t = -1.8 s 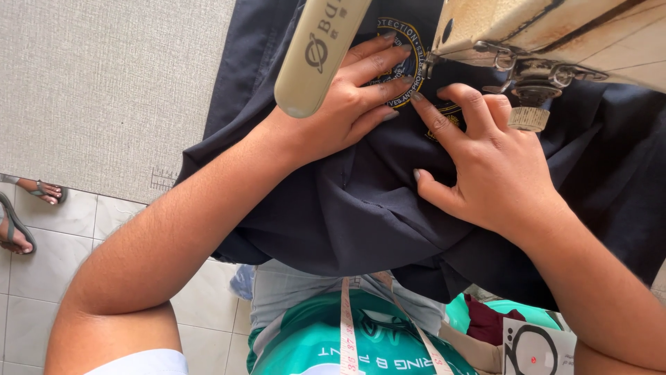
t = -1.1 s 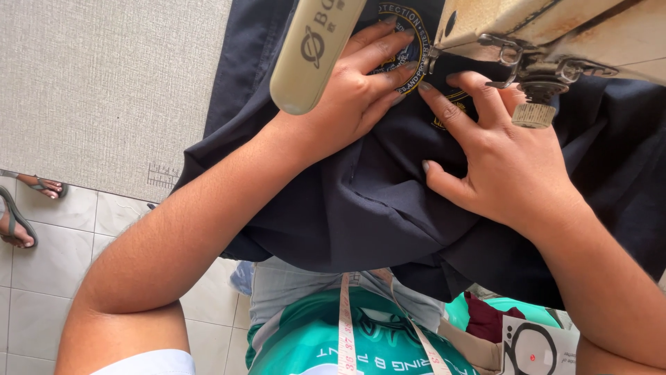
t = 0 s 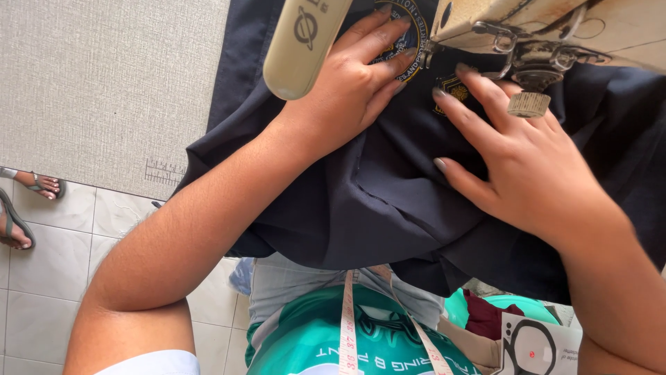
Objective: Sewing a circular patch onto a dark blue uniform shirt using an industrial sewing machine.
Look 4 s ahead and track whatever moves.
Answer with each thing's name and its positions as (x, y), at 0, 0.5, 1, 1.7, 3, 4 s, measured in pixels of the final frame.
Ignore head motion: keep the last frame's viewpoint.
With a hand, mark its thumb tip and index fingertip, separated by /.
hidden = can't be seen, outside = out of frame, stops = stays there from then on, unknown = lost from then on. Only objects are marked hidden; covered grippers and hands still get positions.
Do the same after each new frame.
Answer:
dark blue uniform shirt: (416, 156) (427, 152) (429, 152) (433, 170) (430, 167) (421, 163)
left hand: (399, 78)/(413, 55) (401, 76)/(407, 52) (250, 241)/(242, 226) (262, 274)/(275, 238) (378, 98)/(400, 94) (404, 90)/(411, 53)
right hand: (445, 164)/(441, 97) (655, 240)/(631, 232) (481, 189)/(481, 180) (532, 155)/(548, 112) (475, 149)/(444, 90) (435, 143)/(424, 85)

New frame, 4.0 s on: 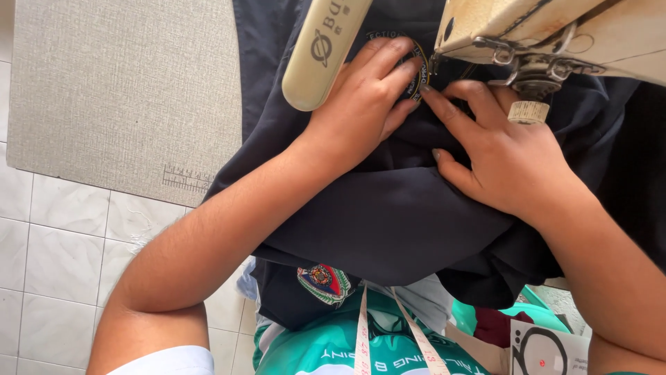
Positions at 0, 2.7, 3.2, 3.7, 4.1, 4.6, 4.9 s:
dark blue uniform shirt: (427, 167) (441, 155) (441, 156) (439, 156) (429, 159) stops
left hand: (410, 97)/(417, 62) (413, 96)/(421, 58) (416, 96)/(422, 59) (414, 95)/(420, 57) (413, 90)/(419, 55) (413, 92)/(422, 56) (418, 86)/(423, 48)

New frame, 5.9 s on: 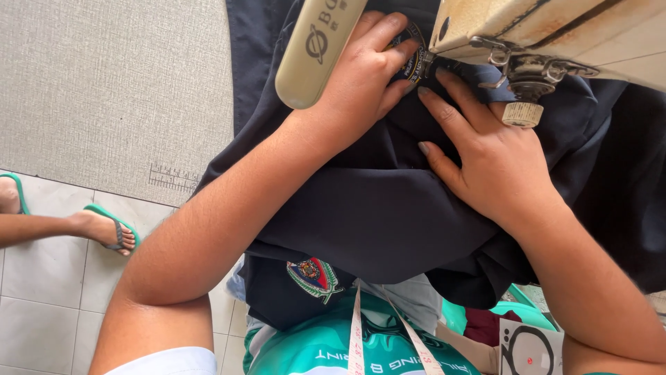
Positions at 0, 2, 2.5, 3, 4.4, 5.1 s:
dark blue uniform shirt: (421, 159) (439, 155) (440, 153) (445, 166) (464, 167) (457, 159)
left hand: (408, 84)/(412, 42) (409, 77)/(410, 34) (408, 77)/(410, 34) (399, 65)/(415, 36) (390, 95)/(410, 45) (336, 189)/(289, 158)

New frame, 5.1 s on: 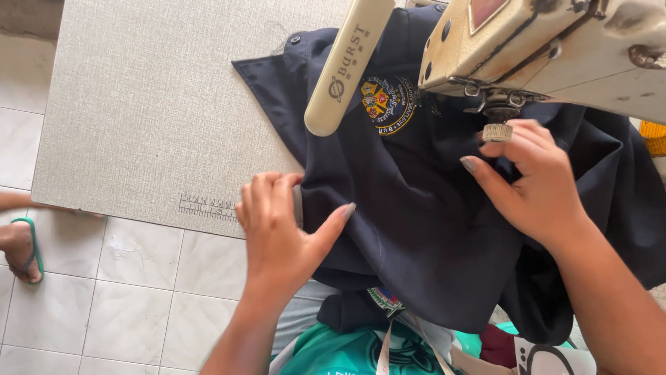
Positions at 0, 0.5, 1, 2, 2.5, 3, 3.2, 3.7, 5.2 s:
dark blue uniform shirt: (447, 177) (452, 174) (443, 182) (435, 174) (434, 176) (438, 176) (438, 177) (441, 178) (462, 186)
left hand: (345, 208)/(303, 184) (297, 208)/(278, 177) (388, 118)/(393, 124) (397, 121)/(408, 94) (398, 121)/(408, 94) (400, 121)/(407, 90) (401, 119)/(408, 90) (403, 114)/(407, 84) (401, 113)/(406, 84)
right hand: (471, 159)/(483, 159) (463, 131)/(454, 120) (450, 177)/(452, 166) (407, 172)/(406, 123) (407, 173)/(409, 124) (412, 174)/(413, 120) (415, 174)/(414, 118) (421, 173)/(419, 117) unknown

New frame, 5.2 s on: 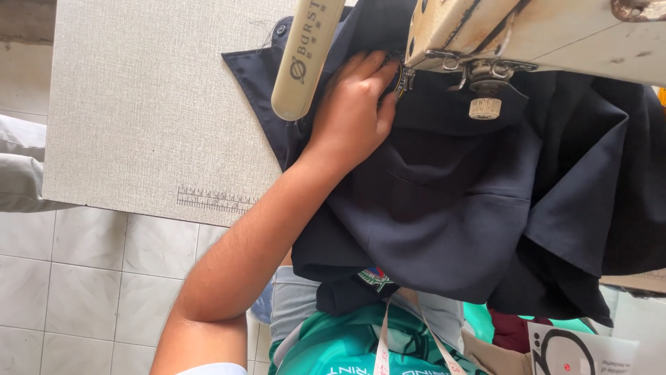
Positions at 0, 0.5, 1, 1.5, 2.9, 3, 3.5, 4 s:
dark blue uniform shirt: (458, 167) (457, 168) (456, 168) (455, 167) (444, 168) (444, 168) (445, 166) (456, 163)
left hand: (392, 93)/(395, 62) (394, 94)/(395, 63) (377, 97)/(390, 80) (384, 98)/(401, 69) (395, 113)/(393, 94) (394, 112)/(393, 92) (396, 104)/(395, 80) (397, 98)/(397, 73)

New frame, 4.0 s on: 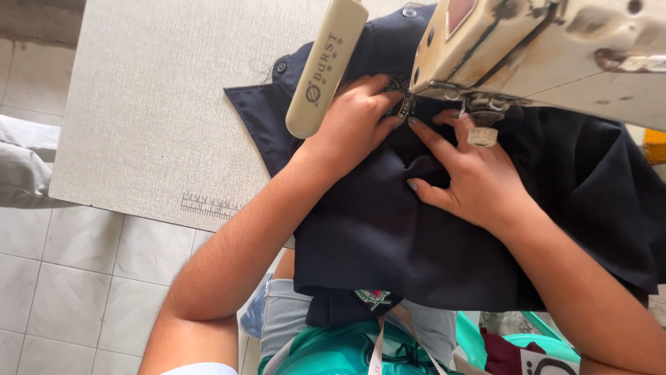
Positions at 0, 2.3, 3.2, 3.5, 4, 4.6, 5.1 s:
dark blue uniform shirt: (453, 182) (455, 183) (449, 202) (445, 208) (430, 199) stops
left hand: (399, 118)/(400, 95) (361, 117)/(365, 127) (402, 156)/(394, 116) (399, 128)/(382, 128) (395, 131)/(405, 97) (397, 122)/(403, 98) (392, 128)/(403, 98)
right hand: (412, 182)/(417, 120) outside/(496, 368) (513, 342)/(524, 277) (440, 209)/(445, 199) (414, 177)/(416, 123) (413, 180)/(408, 130) (411, 183)/(407, 133)

